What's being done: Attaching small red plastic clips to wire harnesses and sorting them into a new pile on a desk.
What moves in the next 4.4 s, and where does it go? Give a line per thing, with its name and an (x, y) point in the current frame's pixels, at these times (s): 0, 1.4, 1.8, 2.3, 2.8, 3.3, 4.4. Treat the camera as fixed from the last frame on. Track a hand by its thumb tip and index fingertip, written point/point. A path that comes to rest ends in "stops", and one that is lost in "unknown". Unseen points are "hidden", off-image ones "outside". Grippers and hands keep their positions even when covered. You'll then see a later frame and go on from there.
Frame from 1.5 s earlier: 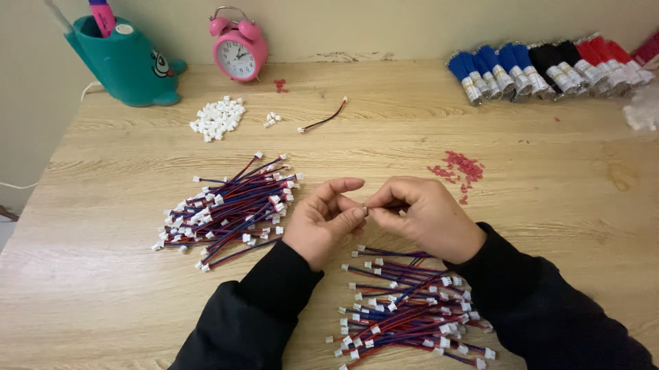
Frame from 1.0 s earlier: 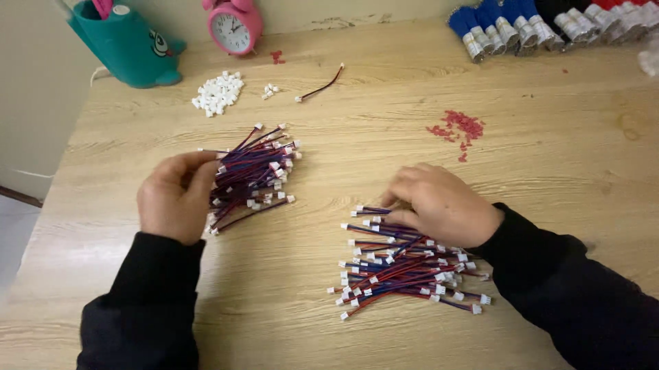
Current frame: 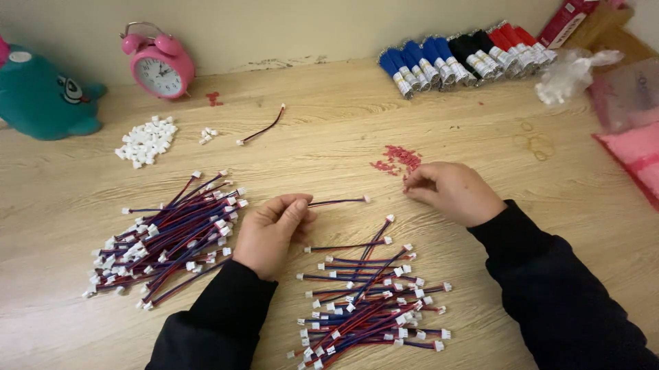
red and blue wire harness: (332, 201) (335, 185) (333, 181) (331, 188) (326, 170) (330, 172) (320, 171)
left hand: (305, 203)/(311, 201) (309, 196)/(308, 188) (307, 195)/(304, 181) (308, 194)/(308, 185) (294, 191)/(295, 181) (298, 191)/(298, 182) (289, 187)/(291, 178)
right hand: (409, 195)/(409, 186) (402, 178)/(402, 175) (341, 186)/(336, 172) (321, 200)/(316, 187) (372, 202)/(367, 198) (362, 210)/(371, 210) (313, 225)/(310, 220)

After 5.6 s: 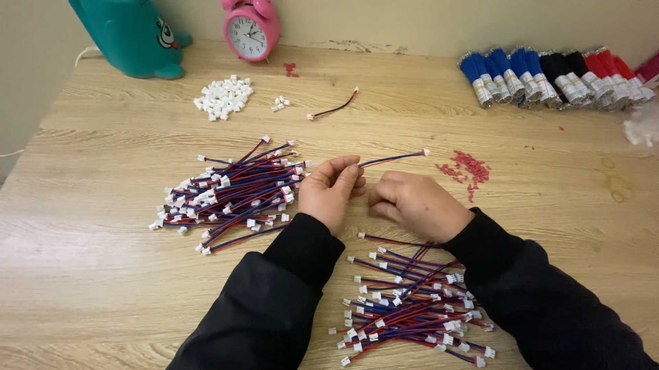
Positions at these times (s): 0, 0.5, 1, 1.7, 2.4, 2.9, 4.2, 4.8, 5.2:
red and blue wire harness: (389, 158) (393, 163) (379, 172) (392, 173) (397, 176) (404, 181) hidden hidden hidden
red and blue wire harness: hidden hidden hidden hidden hidden hidden (410, 210) (391, 169) (393, 169)
left hand: (355, 167)/(356, 159) (356, 168)/(358, 161) (359, 172)/(361, 164) (369, 175)/(363, 160) (367, 175)/(360, 157) (371, 178)/(365, 159) (381, 210)/(385, 202) (357, 175)/(355, 166) (357, 175)/(356, 166)
right hand: (372, 211)/(375, 208) (390, 201)/(387, 194) (386, 175)/(381, 168) (384, 172)/(379, 170) (378, 174)/(378, 174) (387, 179)/(383, 174) (434, 216)/(435, 212) (443, 175)/(440, 170) (438, 173)/(439, 168)

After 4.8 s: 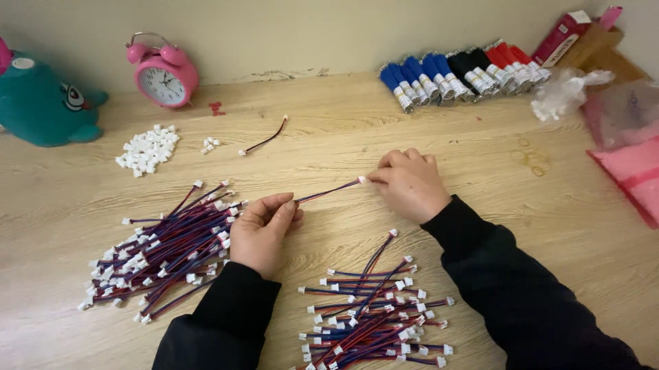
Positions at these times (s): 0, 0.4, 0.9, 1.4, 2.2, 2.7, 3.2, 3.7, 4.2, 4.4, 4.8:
red and blue wire harness: (324, 192) (326, 193) (324, 191) (317, 205) (318, 197) (326, 207) (328, 206) (331, 211) (332, 209) stops
left hand: (292, 205)/(290, 196) (291, 205)/(290, 196) (292, 204)/(291, 194) (291, 204)/(290, 195) (295, 204)/(287, 192) (302, 209)/(293, 192) (301, 210)/(291, 193) (303, 211)/(294, 196) (302, 212)/(294, 195) (301, 213)/(292, 196) (305, 216)/(299, 195)
right hand: (375, 188)/(372, 183) (370, 187)/(371, 181) (377, 161)/(377, 161) (338, 181)/(336, 172) (315, 209)/(313, 195) (307, 211)/(301, 207) (304, 213)/(307, 209) (307, 214)/(309, 212) stops

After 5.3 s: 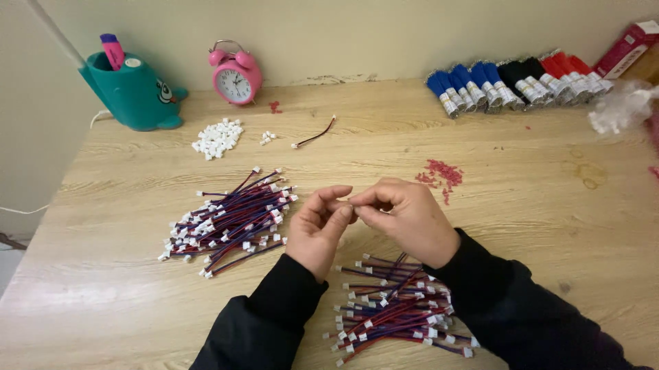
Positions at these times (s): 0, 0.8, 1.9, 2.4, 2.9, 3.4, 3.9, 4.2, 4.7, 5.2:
red and blue wire harness: (379, 208) (402, 280) hidden hidden hidden hidden hidden hidden hidden hidden
red and blue wire harness: hidden hidden (366, 173) (366, 170) (368, 172) (371, 177) (367, 183) (367, 190) (374, 186) (374, 191)
left hand: (350, 208)/(347, 189) (266, 214)/(271, 199) (337, 192)/(336, 181) (334, 190)/(334, 181) (336, 191)/(335, 182) (336, 188)/(337, 181) (342, 191)/(333, 176) stops
right hand: (356, 210)/(349, 202) (407, 285)/(409, 276) (436, 179)/(423, 173) (421, 183)/(417, 180) (401, 198)/(408, 197) (396, 191)/(393, 179) (350, 188)/(344, 179) (346, 191)/(344, 188) (346, 194)/(350, 188) (348, 197)/(347, 192)

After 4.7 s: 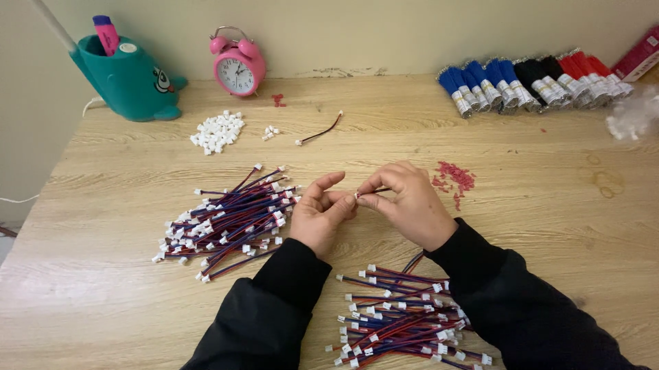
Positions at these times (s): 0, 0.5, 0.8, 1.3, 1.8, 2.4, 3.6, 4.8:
red and blue wire harness: (383, 189) (383, 194) (390, 198) (383, 195) (396, 270) (382, 249) stops
red and blue wire harness: hidden hidden hidden hidden hidden (407, 227) (384, 175) (380, 177)
left hand: (352, 197)/(341, 175) (351, 199)/(340, 176) (355, 201)/(343, 176) (346, 200)/(340, 171) (226, 206)/(225, 185) (368, 227)/(368, 216) (346, 191)/(347, 186) (347, 192)/(345, 188)
right hand: (356, 199)/(360, 193) (358, 202)/(357, 197) (370, 206)/(364, 200) (364, 202)/(359, 197) (392, 272)/(400, 267) (440, 190)/(437, 182) (427, 189)/(433, 182) (424, 179)/(432, 174)

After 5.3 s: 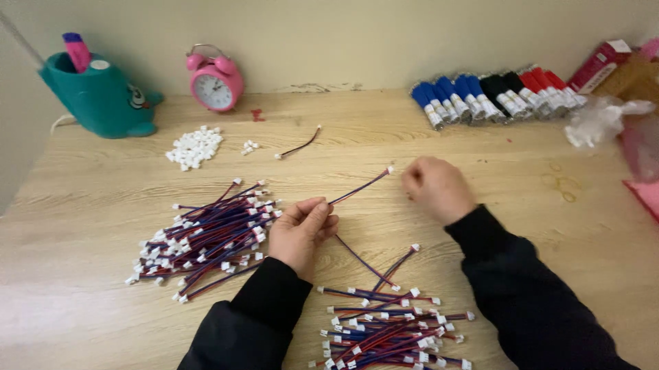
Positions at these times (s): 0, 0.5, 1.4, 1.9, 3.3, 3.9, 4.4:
red and blue wire harness: (358, 188) (351, 196) (362, 204) (362, 215) (353, 244) hidden hidden
left hand: (326, 206)/(324, 201) (327, 206)/(325, 202) (336, 215)/(329, 197) (332, 215)/(326, 199) (202, 218)/(200, 198) (320, 200)/(317, 194) (315, 200)/(314, 194)
right hand: (403, 178)/(408, 180) (352, 214)/(345, 199) (339, 217)/(341, 205) (336, 220)/(337, 221) (355, 248)/(361, 246) (427, 198)/(416, 190) (405, 197)/(400, 192)

